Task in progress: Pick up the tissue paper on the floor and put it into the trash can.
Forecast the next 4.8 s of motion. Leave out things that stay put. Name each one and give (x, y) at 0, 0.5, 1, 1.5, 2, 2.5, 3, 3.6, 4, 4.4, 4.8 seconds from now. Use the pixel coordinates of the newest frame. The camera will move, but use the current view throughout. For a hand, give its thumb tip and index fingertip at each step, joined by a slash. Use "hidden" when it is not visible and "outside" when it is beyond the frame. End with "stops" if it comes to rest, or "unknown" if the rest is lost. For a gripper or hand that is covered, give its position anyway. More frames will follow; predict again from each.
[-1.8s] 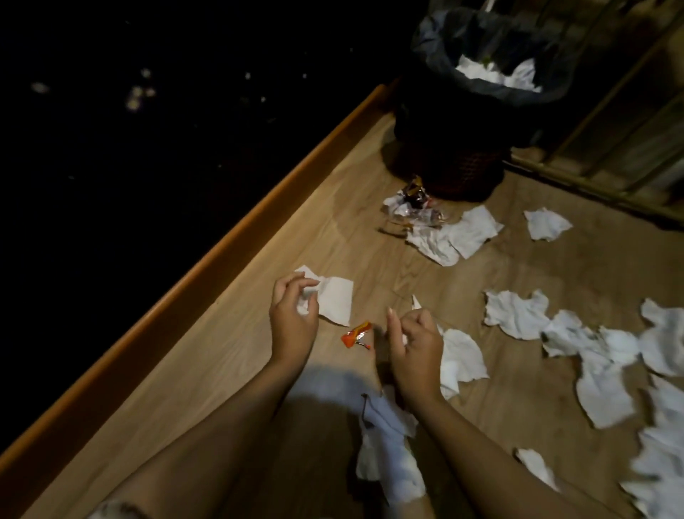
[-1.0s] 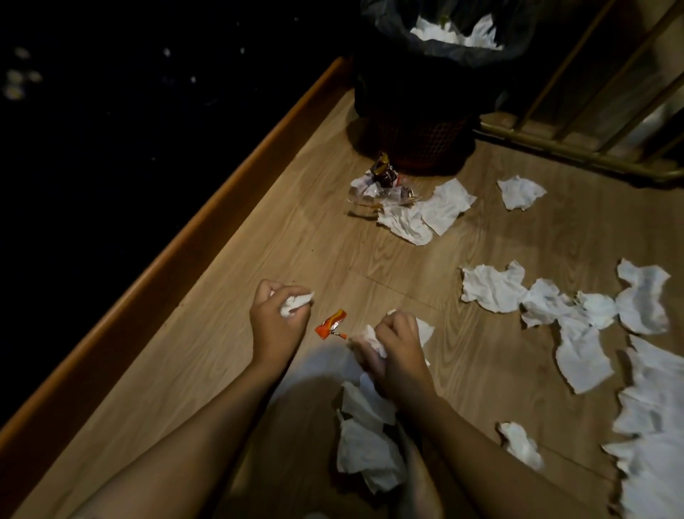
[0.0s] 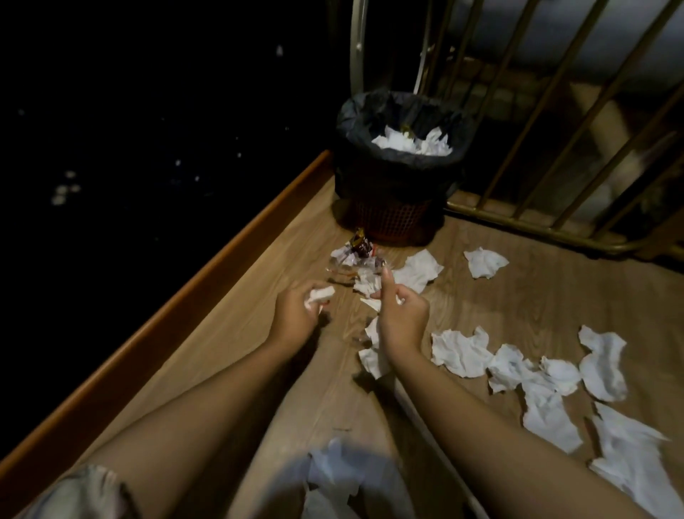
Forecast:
flat white tissue: (320, 295) (357, 167) (397, 119) (392, 141) stops
creased white tissue: (374, 342) (405, 185) (414, 129) (428, 141) stops
large crumpled white tissue: (331, 482) hidden hidden hidden hidden (347, 514) (358, 481) (406, 418) (449, 365) hidden hidden
crumpled white tissue: (462, 352) (462, 352) (462, 352) (462, 352) (462, 352) (462, 352) (462, 352) (462, 352) (462, 352) (451, 349) (460, 411)
small crumpled white tissue: (507, 367) (507, 367) (507, 367) (507, 367) (507, 367) (507, 367) (507, 367) (507, 367) (507, 367) (507, 367) (512, 403)
long white tissue: (548, 412) (548, 412) (548, 412) (548, 412) (548, 412) (548, 412) (548, 412) (548, 412) (548, 412) (535, 417) (537, 433)
left hand: (321, 299)/(334, 289) (370, 138)/(370, 167) (399, 70)/(396, 89) (384, 111)/(393, 102) (365, 278)/(380, 277) outside/(380, 457) (364, 483)/(372, 473) (424, 416)/(423, 409) (468, 365)/(456, 364) (477, 388)/(482, 354) (483, 414)/(479, 402)
right hand: (386, 270)/(374, 300) (447, 112)/(427, 145) (442, 70)/(423, 87) (443, 110)/(439, 108) (384, 265)/(383, 270) (365, 447)/(364, 427) outside/(400, 474) (474, 423)/(463, 415) (549, 367)/(541, 357) (533, 417)/(527, 388) (528, 417)/(519, 414)

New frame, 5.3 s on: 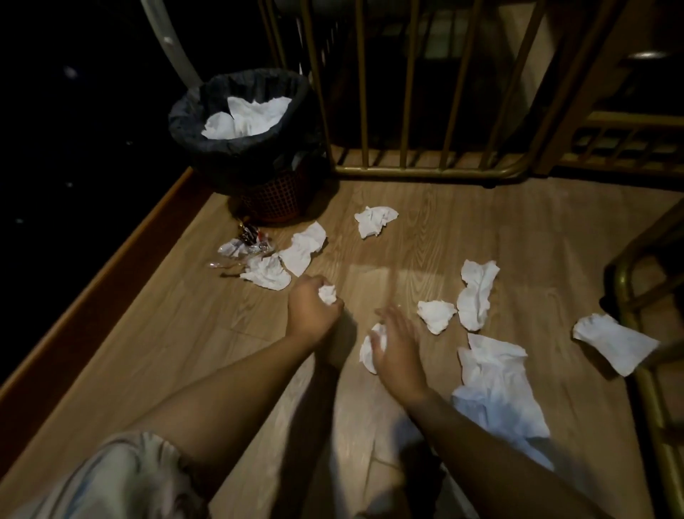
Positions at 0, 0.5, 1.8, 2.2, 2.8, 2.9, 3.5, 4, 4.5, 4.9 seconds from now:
crumpled white tissue: (327, 294) (351, 260) (221, 106) (211, 112) stops
small crumpled white tissue: (373, 348) (394, 310) (257, 92) hidden hidden hidden hidden hidden hidden hidden
small square white tissue: (375, 220) (375, 220) (375, 220) (375, 220) (375, 220) (375, 220) (375, 220) (375, 220) (376, 221) (318, 251)
oblong white tissue: (303, 247) (303, 247) (303, 247) (303, 247) (302, 240) (299, 255) (318, 275) (347, 266) hidden hidden
wrinkled white tissue: (266, 272) (266, 272) (266, 272) (266, 272) (266, 272) (259, 265) (229, 240) (254, 240) (257, 249) (250, 255)
clear and brown plastic wrappers: (244, 246) (244, 246) (244, 246) (244, 246) (240, 250) (233, 250) (215, 236) (244, 242) (247, 245) (237, 217)
left hand: (338, 299)/(334, 294) (351, 266)/(355, 251) (203, 65)/(198, 70) (165, 125)/(165, 127) (256, 266)/(255, 250) (245, 258)/(249, 257) (221, 238)/(229, 232) (263, 263)/(259, 250) (260, 255)/(258, 256) (262, 255)/(257, 256)
right hand: (371, 332)/(373, 310) (387, 307)/(379, 293) (232, 70)/(235, 76) (262, 127)/(263, 129) (274, 248)/(298, 235) (280, 256)/(305, 238) (311, 268)/(305, 260) (329, 246)/(330, 248) (364, 237)/(376, 210) (306, 244)/(311, 250)

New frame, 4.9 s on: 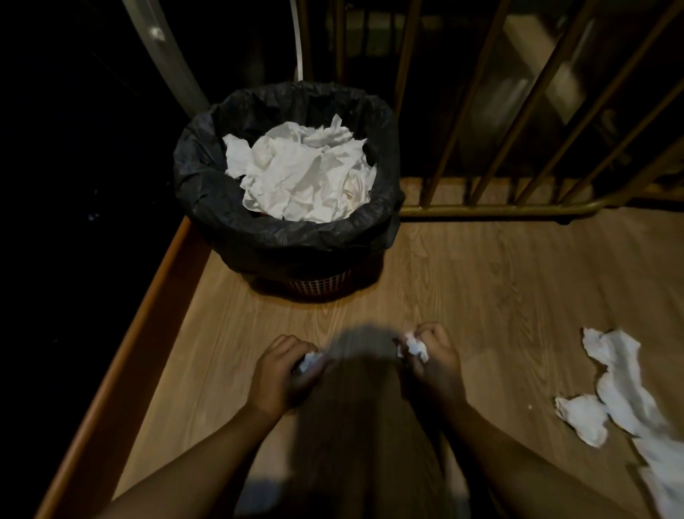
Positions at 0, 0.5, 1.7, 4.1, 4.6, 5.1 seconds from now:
large white tissue sheet: (664, 471) (664, 471) (664, 471) (664, 471) (656, 487) (648, 503)
small square white tissue: (415, 347) (435, 270) (337, 105) hidden hidden hidden
wrinkled white tissue: (310, 362) (335, 294) hidden hidden hidden hidden
clear and brown plastic wrappers: (307, 322) (322, 278) (293, 134) stops
left hand: (326, 358)/(317, 358) (337, 261)/(351, 241) (269, 46)/(248, 19) (636, 465)/(614, 459) (629, 451)/(587, 413) (610, 439)/(596, 409)
right hand: (402, 343)/(402, 346) (410, 245)/(422, 243) (376, 84)/(373, 76) outside unknown

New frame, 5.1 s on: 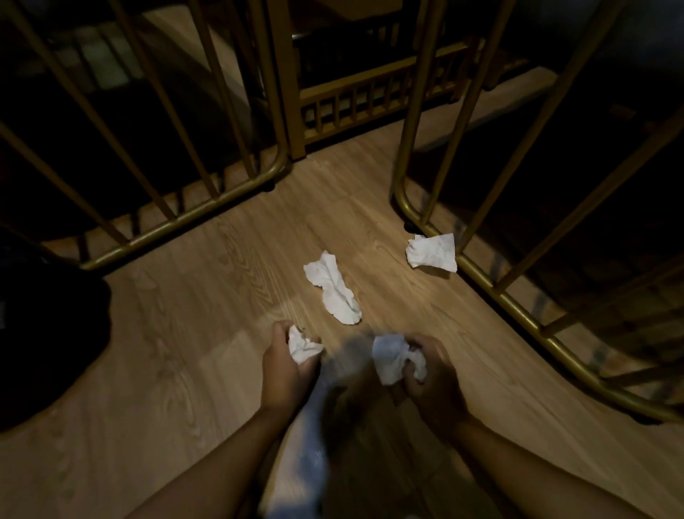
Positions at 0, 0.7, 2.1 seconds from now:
small round white tissue: (303, 345) (348, 295) hidden
long twisted white tissue: (333, 288) (327, 270) outside
large white tissue sheet: (397, 358) (406, 274) hidden
folded white tissue: (432, 253) (427, 247) (137, 202)
left hand: (323, 345)/(304, 330) (368, 295)/(349, 284) outside
right hand: (408, 364)/(405, 340) (404, 260)/(416, 236) (57, 193)/(130, 232)

